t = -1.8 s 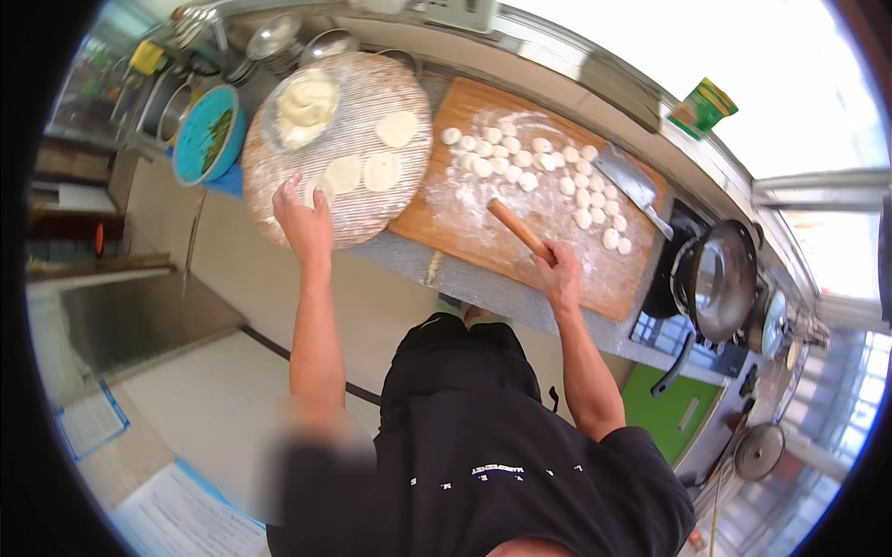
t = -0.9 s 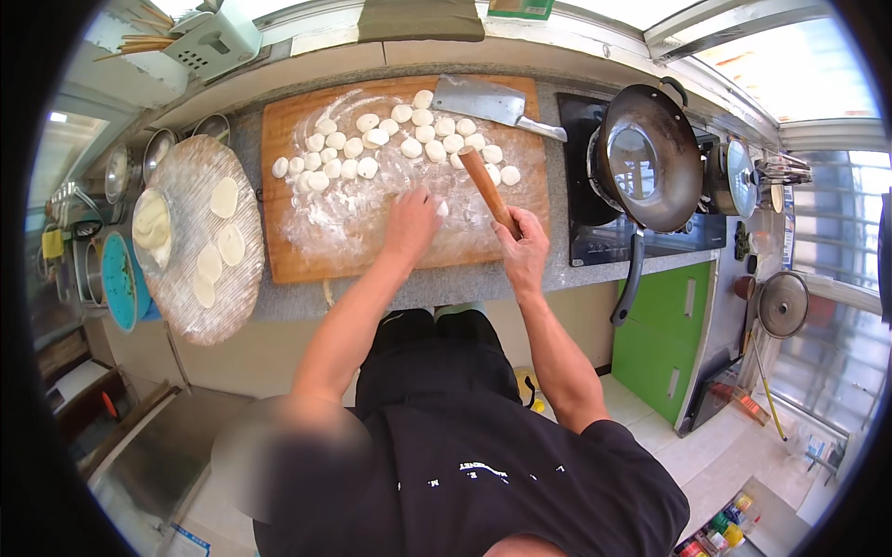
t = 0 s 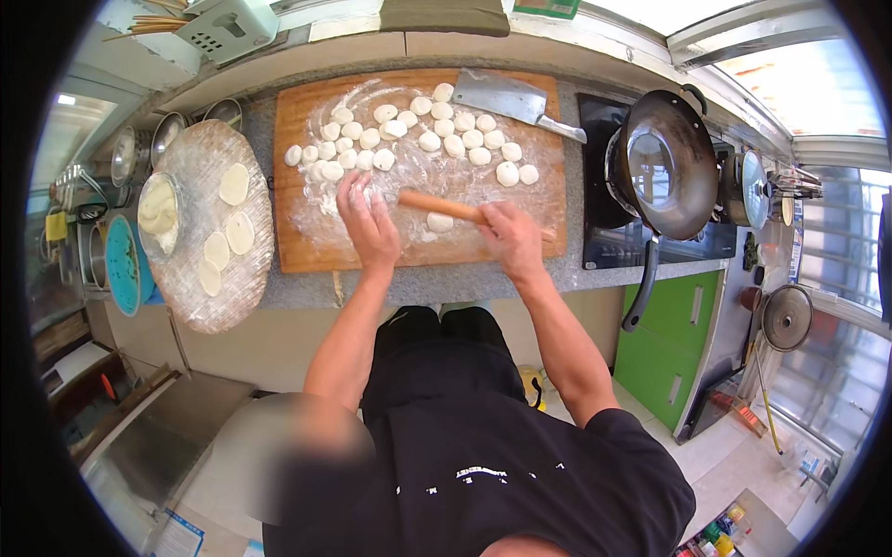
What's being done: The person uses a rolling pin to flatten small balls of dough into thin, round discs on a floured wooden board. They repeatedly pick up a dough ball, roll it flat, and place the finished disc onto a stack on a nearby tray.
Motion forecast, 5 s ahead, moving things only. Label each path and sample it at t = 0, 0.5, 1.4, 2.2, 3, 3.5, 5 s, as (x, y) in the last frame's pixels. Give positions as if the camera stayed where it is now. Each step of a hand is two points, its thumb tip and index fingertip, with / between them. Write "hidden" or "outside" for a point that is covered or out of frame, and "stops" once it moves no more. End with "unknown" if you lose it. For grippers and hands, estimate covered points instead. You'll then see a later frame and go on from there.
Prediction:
wooden rolling pin: (460, 212) (456, 203) (448, 242) (433, 194) (437, 209) (442, 238) (455, 206)
small white dough piece: (440, 221) (442, 209) (432, 213) (415, 212) (422, 214) (416, 216) (209, 203)
small white dough piece: (332, 171) (332, 171) (332, 171) (332, 171) (332, 171) (332, 171) (362, 186)
left hand: (382, 197)/(373, 175) (425, 170)/(406, 133) (424, 204)/(422, 202) (374, 163)/(342, 139) (415, 232)/(417, 211) (409, 207)/(404, 200) (369, 192)/(361, 183)
right hand: (481, 229)/(483, 210) (454, 185)/(479, 142) (462, 253)/(465, 229) (417, 178)/(429, 135) (411, 232)/(435, 169) (446, 250)/(445, 220) (467, 235)/(474, 220)

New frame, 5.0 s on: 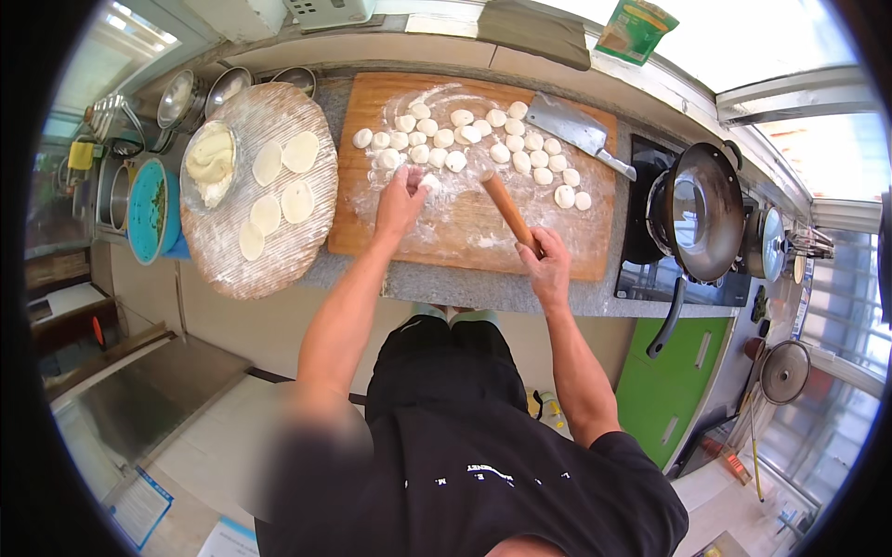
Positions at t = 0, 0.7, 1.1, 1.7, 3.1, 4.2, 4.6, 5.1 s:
wooden rolling pin: (513, 217) (522, 200) (496, 220) (468, 196) (461, 230) (458, 217) (461, 238) (459, 240)
small white dough piece: (426, 181) (439, 200) (446, 212) (446, 205) (432, 219) (440, 218) (435, 218) (393, 193)
left hand: (430, 189)/(422, 178) (489, 206)/(481, 165) (406, 191)/(391, 168) (436, 158)/(413, 124) (401, 209)/(384, 190) (433, 228)/(431, 215) (427, 201)/(422, 199) (373, 186)/(374, 181)
right hand: (520, 246)/(528, 233) (530, 235)/(539, 221) (505, 233)/(508, 214) (460, 177)/(481, 136) (465, 236)/(460, 212) (429, 232)/(455, 173) (459, 249)/(460, 215) (474, 251)/(472, 231)

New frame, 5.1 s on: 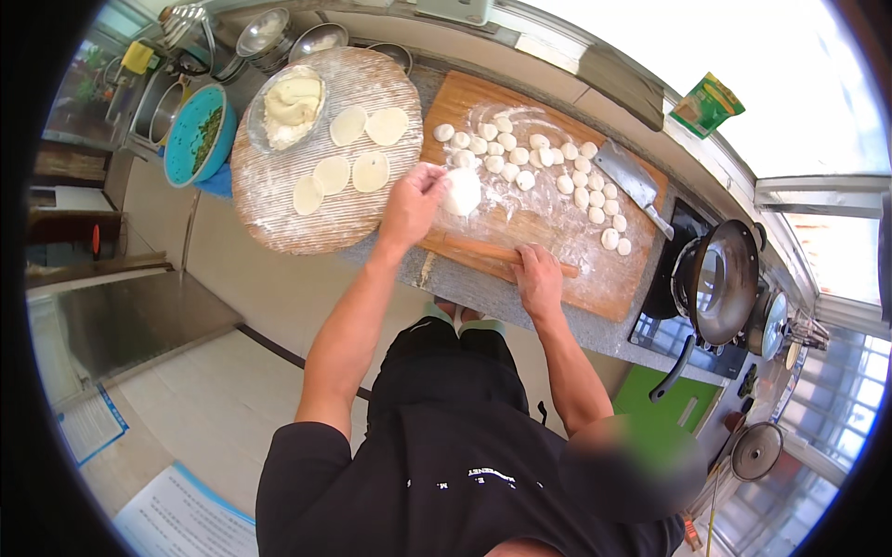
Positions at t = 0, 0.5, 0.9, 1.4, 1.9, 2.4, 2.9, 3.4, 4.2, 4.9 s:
wooden rolling pin: (503, 253) (512, 253) (527, 275) (556, 255) (574, 251) (543, 255) (545, 224) (532, 250) stops
small white dough piece: (460, 192) (338, 159) stops
small white dough piece: (464, 159) (464, 159) (465, 167) (519, 241) (522, 238) (525, 235) (528, 217) (524, 225) (515, 234) (517, 246)
left hand: (444, 181)/(444, 176) (435, 176)/(430, 163) (462, 168)/(453, 157) (516, 238)/(513, 228) (555, 255)/(552, 219) (497, 214)/(496, 191) (523, 162)/(518, 129) (523, 229)/(527, 210) (494, 215)/(478, 186) (509, 265)/(514, 237)
right hand: (514, 267)/(518, 248) (519, 267)/(523, 249) (538, 285)/(543, 266) (561, 278)/(576, 265) (575, 274)/(590, 264) (539, 265)/(546, 246) (546, 193)/(576, 171) (525, 256)/(541, 228) (526, 245)/(536, 211) (504, 263)/(542, 214)

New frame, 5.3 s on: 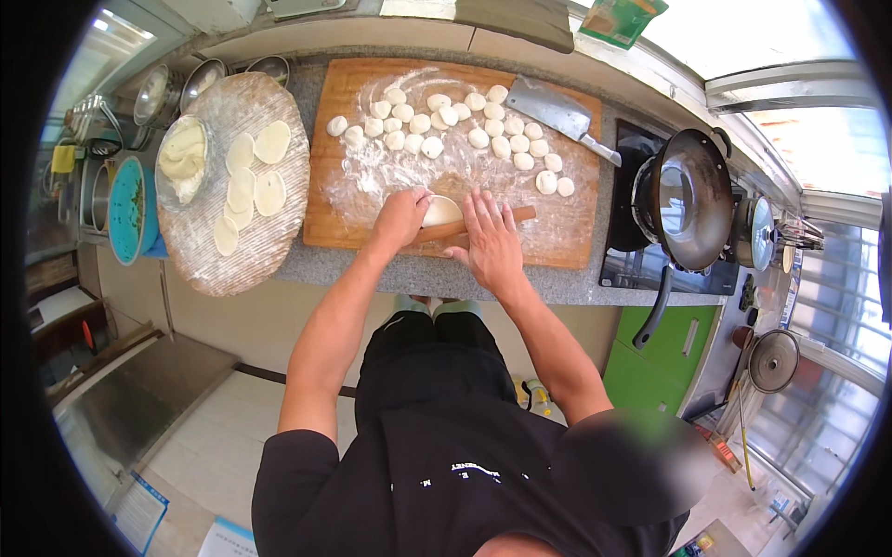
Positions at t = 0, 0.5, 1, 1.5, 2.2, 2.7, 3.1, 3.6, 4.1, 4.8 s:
wooden rolling pin: (467, 226) (458, 240) (432, 222) (468, 225) (523, 214) (504, 214) (494, 205) (494, 218) (495, 233) (466, 208)
small white dough piece: (440, 212) (419, 203) (234, 199) (220, 213) stops
small white dough piece: (432, 146) (432, 146) (432, 146) (432, 146) (454, 182) (476, 210) (478, 201) (474, 211) (463, 206) (449, 202)
left hand: (432, 200)/(431, 196) (415, 193)/(413, 189) (222, 207)/(216, 197) (316, 175)/(305, 160) (461, 186)/(457, 179) (424, 180)/(414, 172) (473, 165)/(456, 133) (469, 222)/(467, 182) (453, 195)/(454, 193) (417, 176)/(390, 152)
right hand: (446, 247)/(469, 197) (470, 250)/(470, 230) (447, 233)/(443, 214) (482, 239)/(485, 222) (537, 242)/(548, 226) (513, 229)/(519, 211) (487, 198)/(510, 158) (469, 238)/(502, 183) (491, 243)/(493, 217) (458, 205)/(467, 161)

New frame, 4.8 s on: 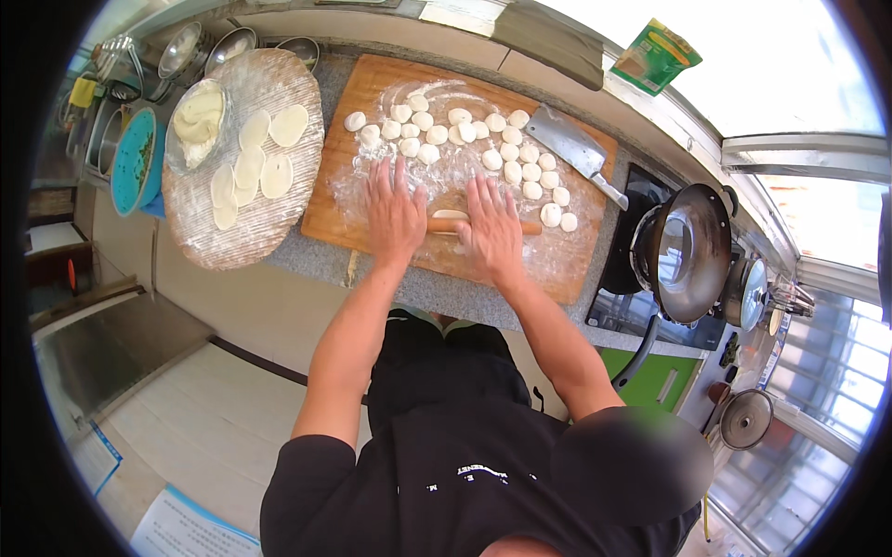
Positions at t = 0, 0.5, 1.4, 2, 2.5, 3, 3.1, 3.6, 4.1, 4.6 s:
wooden rolling pin: (466, 226) (466, 231) (465, 258) (447, 209) (453, 237) (450, 245) (447, 243) (449, 240) (467, 256) (479, 268)
small white dough piece: (449, 217) (446, 224) (440, 220) (432, 225) (440, 214) (414, 187) (395, 172) (263, 136) stops
small white dough piece: (408, 146) (408, 146) (408, 146) (408, 146) (408, 146) (408, 146) (408, 146) (408, 146) (425, 200) (438, 206)
left hand: (421, 186)/(399, 158) (431, 224)/(417, 187) (434, 209)/(433, 202) (392, 198)/(382, 176) (435, 214)/(426, 197) (418, 185)/(415, 181) (390, 161)/(389, 159) (379, 151)/(375, 137) (423, 208)/(420, 191) (493, 219)/(494, 178)
right hand: (458, 222)/(474, 180) (439, 242)/(471, 189) (474, 267)/(468, 249) (439, 203)/(450, 161) (456, 247)/(458, 219) (459, 254)/(458, 235) (459, 252)/(458, 234) (459, 253)/(462, 234) (473, 269)/(477, 250) (478, 275)/(479, 260)

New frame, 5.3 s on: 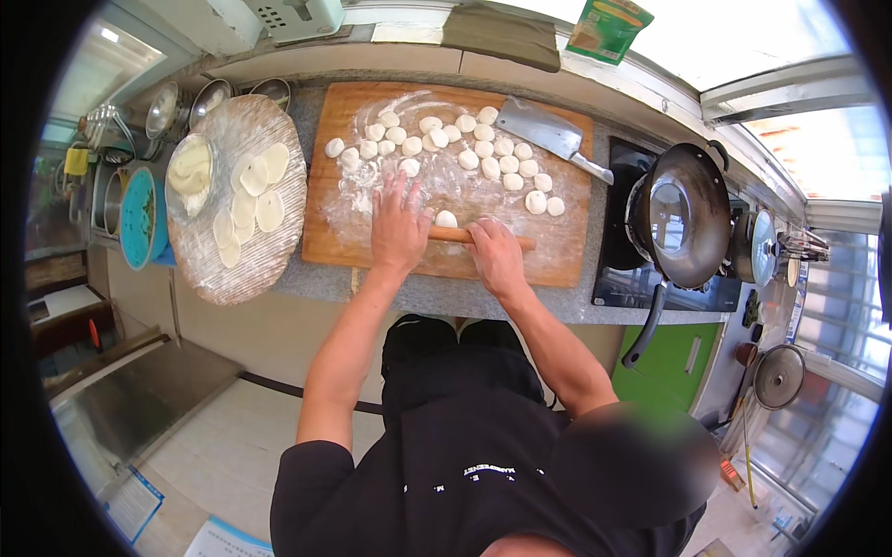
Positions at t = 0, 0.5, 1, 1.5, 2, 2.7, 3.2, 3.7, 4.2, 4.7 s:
wooden rolling pin: (463, 237) (461, 210) (462, 233) (463, 252) (446, 228) (447, 229) (455, 241) (450, 241) (429, 216) (433, 211)
small white dough piece: (446, 220) (447, 216) (443, 231) (433, 225) (430, 225) (435, 231) (430, 223) stops
left hand: (428, 208)/(413, 179) (434, 170)/(416, 137) (446, 244)/(458, 215) (411, 225)/(402, 226) (413, 236)/(385, 215) (436, 246)/(417, 222) (419, 215)/(416, 217) (399, 213)/(391, 203) (391, 188)/(367, 165) (390, 197)/(376, 170)
right hand: (466, 249)/(468, 225) (452, 196)/(477, 157) (459, 242)/(467, 212) (471, 262)/(468, 245) (445, 233)/(435, 200) (436, 257)/(437, 190) (460, 257)/(455, 222) (464, 247)/(455, 231) (427, 199)/(435, 154) (422, 191)/(436, 147)

